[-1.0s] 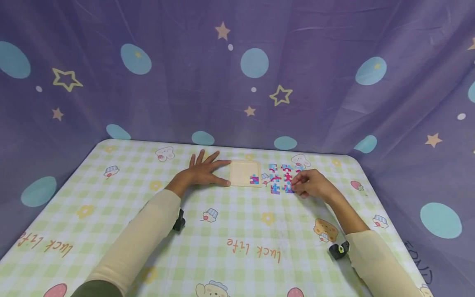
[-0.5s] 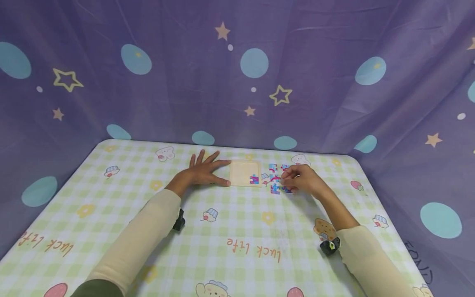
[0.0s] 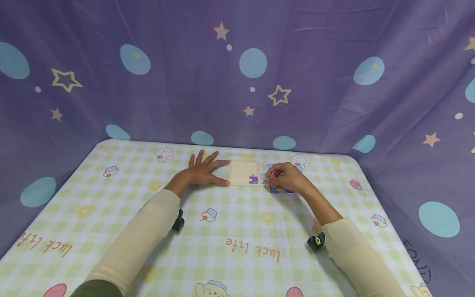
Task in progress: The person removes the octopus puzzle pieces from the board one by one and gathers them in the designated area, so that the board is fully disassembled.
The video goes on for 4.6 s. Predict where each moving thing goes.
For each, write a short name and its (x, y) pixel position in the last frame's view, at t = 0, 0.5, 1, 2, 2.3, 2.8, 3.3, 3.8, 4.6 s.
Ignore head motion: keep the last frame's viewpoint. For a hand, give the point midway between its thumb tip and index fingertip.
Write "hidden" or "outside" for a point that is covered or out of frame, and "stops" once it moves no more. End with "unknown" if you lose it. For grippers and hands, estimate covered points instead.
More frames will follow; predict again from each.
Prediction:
pink and blue puzzle piece: (254, 179) (254, 179) (253, 179) (253, 178) (255, 177) (266, 177) (278, 178) (293, 180) (303, 188)
right hand: (260, 180) (251, 180) (250, 181) (250, 176) (252, 174) (264, 174) (277, 175) (290, 177) (300, 186)

